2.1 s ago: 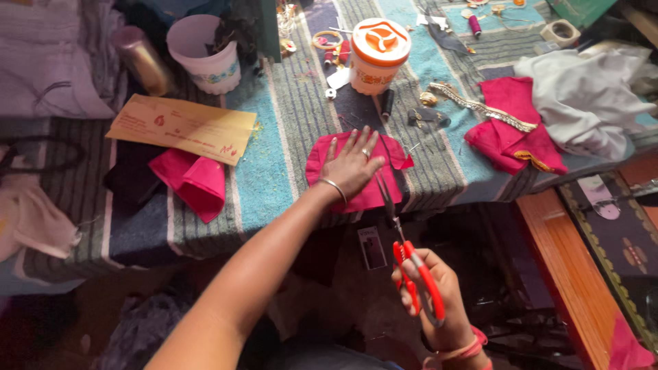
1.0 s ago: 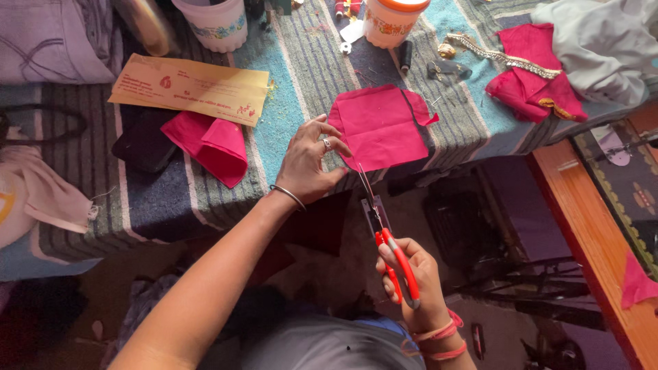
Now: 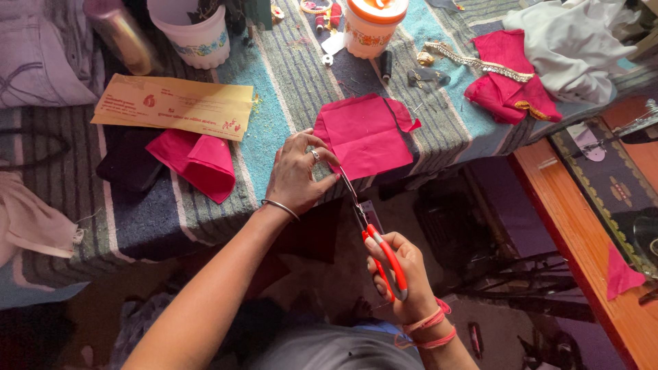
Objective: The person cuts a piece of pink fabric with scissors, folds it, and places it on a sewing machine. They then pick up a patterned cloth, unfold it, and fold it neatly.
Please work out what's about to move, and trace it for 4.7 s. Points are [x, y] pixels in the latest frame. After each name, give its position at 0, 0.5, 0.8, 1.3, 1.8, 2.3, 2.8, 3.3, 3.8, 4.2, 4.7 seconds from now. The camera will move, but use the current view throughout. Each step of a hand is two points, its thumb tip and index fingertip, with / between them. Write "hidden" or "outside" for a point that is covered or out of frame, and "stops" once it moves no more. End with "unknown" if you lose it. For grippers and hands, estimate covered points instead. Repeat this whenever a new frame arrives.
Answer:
red-handled scissors: [371, 232] [372, 227] [370, 225] [364, 216] [358, 206] [353, 193] [349, 183] [346, 174] [343, 163] [342, 156] [344, 156]
left hand: [337, 177]/[334, 168] [337, 178]/[337, 175] [336, 177]/[337, 175] [332, 177]/[336, 175] [332, 178]/[334, 175] [332, 176]/[335, 174] [332, 177]/[332, 173] [333, 179]/[331, 173] [333, 179]/[330, 173] [334, 181]/[333, 175] [293, 135]/[290, 134]
right hand: [371, 238]/[373, 246] [372, 233]/[373, 242] [369, 231]/[370, 238] [359, 219]/[364, 226] [351, 206]/[360, 216] [348, 193]/[355, 204] [343, 181]/[351, 194] [340, 168]/[346, 184] [338, 154]/[345, 171] [336, 150]/[345, 165] [345, 168]/[348, 163]

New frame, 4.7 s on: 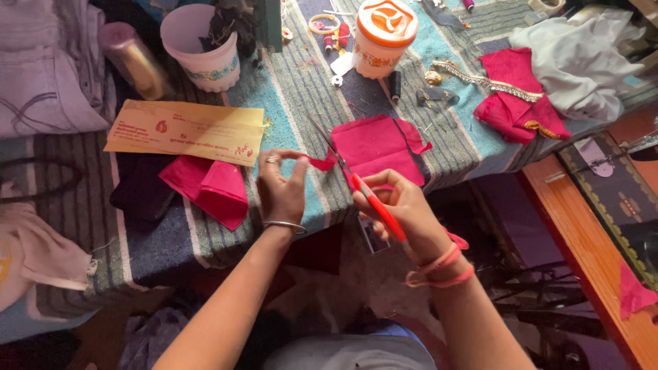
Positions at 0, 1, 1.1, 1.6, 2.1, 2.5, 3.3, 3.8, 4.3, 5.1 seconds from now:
red-handled scissors: [358, 183] [442, 112] [443, 110] [435, 109] [431, 111] [427, 110] [410, 112] [410, 110] [402, 113] [389, 118]
pink fabric square: [376, 150] [393, 139] stops
left hand: [305, 160]/[301, 159] [408, 167]/[401, 134] stops
right hand: [359, 196]/[361, 188] [461, 116]/[443, 112] [459, 109]/[442, 107] [450, 109]/[438, 108] [443, 114]/[429, 112] [439, 113]/[435, 104] [426, 121]/[412, 112] [427, 121]/[412, 111] [417, 121]/[404, 113] [405, 126]/[391, 117]

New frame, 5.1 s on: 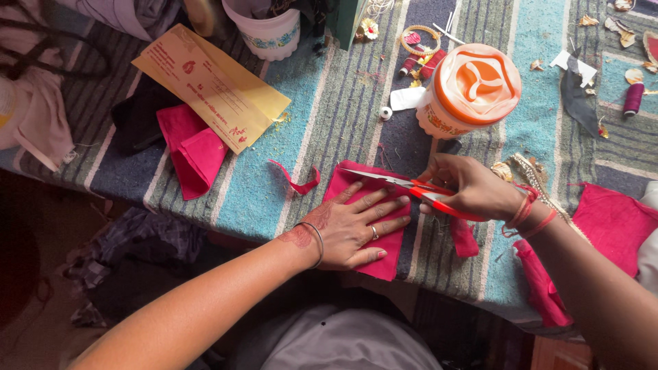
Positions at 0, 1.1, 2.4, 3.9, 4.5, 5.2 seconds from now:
red-handled scissors: [414, 188] [400, 140] [420, 151] stops
pink fabric square: [366, 219] [370, 224] [344, 243] [367, 236] [371, 234] [371, 217]
pink fabric piece: [192, 149] [192, 149] [182, 141] [369, 226] [373, 224] [372, 215]
left hand: [384, 253]/[407, 217] [388, 256]/[410, 218] [185, 164]/[166, 160] [340, 259]/[348, 257] [350, 282]/[359, 254] [343, 232]/[337, 206]
right hand: [423, 208]/[418, 189] [416, 173]/[418, 143] [310, 216]/[318, 176] [397, 277]/[392, 254] [379, 296]/[384, 258] [391, 245]/[398, 236]

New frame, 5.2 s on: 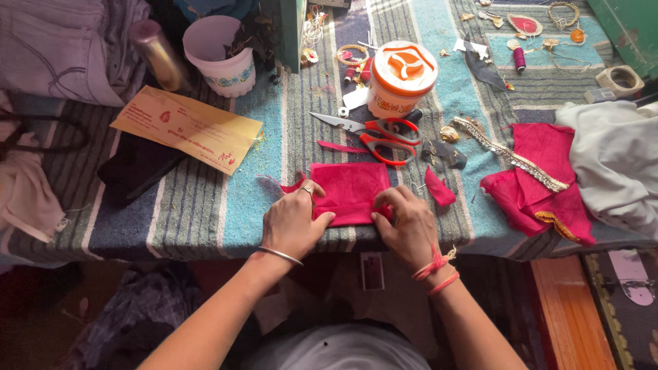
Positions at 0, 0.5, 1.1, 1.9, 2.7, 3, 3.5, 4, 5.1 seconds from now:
pink fabric square: [351, 194] [354, 191] [354, 192] [352, 180] [353, 177] [355, 170] [350, 166] [397, 217] [607, 311]
pink fabric piece: [351, 196] [354, 193] [354, 194] [352, 181] [353, 178] [355, 170] [350, 166] [397, 217] [606, 311]
left hand: [332, 214]/[320, 196] [335, 214]/[333, 211] [332, 223]/[335, 213] [335, 198]/[334, 193] [337, 176]/[331, 172] [340, 178]/[338, 176] [340, 175]/[342, 163] [381, 212]/[388, 208] [608, 356]/[628, 318]
right hand: [373, 215]/[377, 206] [386, 215]/[386, 210] [386, 222]/[384, 212] [376, 189]/[372, 182] [381, 180]/[376, 183] [374, 175]/[368, 171] [352, 191]/[352, 166] [396, 225]/[397, 215] [595, 323]/[605, 327]

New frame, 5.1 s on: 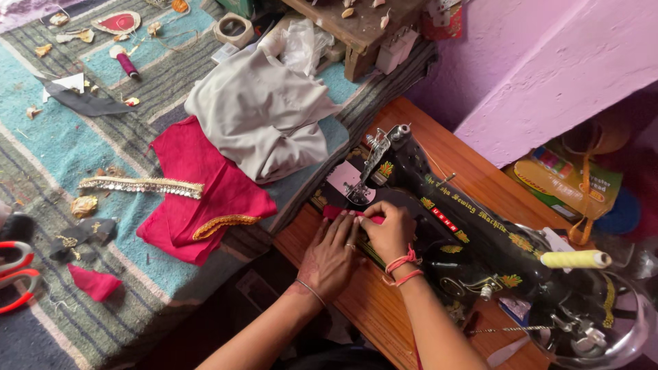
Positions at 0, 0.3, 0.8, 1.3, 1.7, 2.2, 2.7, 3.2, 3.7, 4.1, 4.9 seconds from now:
pink fabric square: [352, 215] [357, 210] [350, 198] [359, 192] [353, 188] [345, 197] stops
pink fabric piece: [352, 215] [357, 210] [350, 198] [359, 192] [353, 188] [345, 197] stops
pink cloth with gold edging: [202, 193] [202, 193] [202, 193] [202, 193] [202, 193] [202, 193] [178, 184] [298, 224] [344, 334] stops
gold and silver lace trim: [142, 185] [142, 185] [142, 185] [142, 185] [142, 185] [142, 185] [187, 174] [209, 177] [332, 244] [397, 273] [420, 265]
light grey cloth: [263, 115] [263, 115] [263, 115] [263, 115] [263, 115] [263, 115] [263, 115] [263, 115] [263, 115] [263, 115] [284, 96]
left hand: [365, 257]/[356, 216] [379, 258]/[362, 213] [361, 242]/[353, 204] [359, 233]/[359, 197] [340, 224]/[341, 202] [212, 260]/[184, 200] [171, 186]/[170, 166] [187, 163]/[196, 145] [323, 231]/[329, 212] [347, 260]/[360, 234] [250, 111]/[254, 77]
right hand: [364, 220]/[371, 217] [382, 189]/[383, 187] [437, 125]/[382, 131] [410, 143]/[388, 141] [382, 204]/[389, 204] [231, 252]/[216, 202] [219, 218]/[197, 194] [397, 210]/[380, 192] [429, 295]/[489, 305] [399, 268]/[398, 235] [307, 203]/[346, 137]

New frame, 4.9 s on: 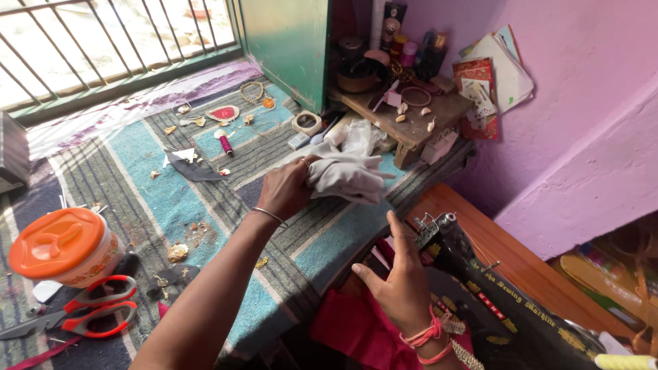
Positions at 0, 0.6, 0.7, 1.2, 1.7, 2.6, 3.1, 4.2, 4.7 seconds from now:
light grey cloth: [342, 173] [230, 256] [179, 297] outside outside outside outside hidden hidden
left hand: [314, 183]/[320, 157] [164, 239]/[181, 205] [87, 272]/[110, 252] outside outside outside unknown
right hand: [354, 267]/[394, 213] [261, 264]/[261, 221] [201, 276]/[203, 246] outside outside outside unknown

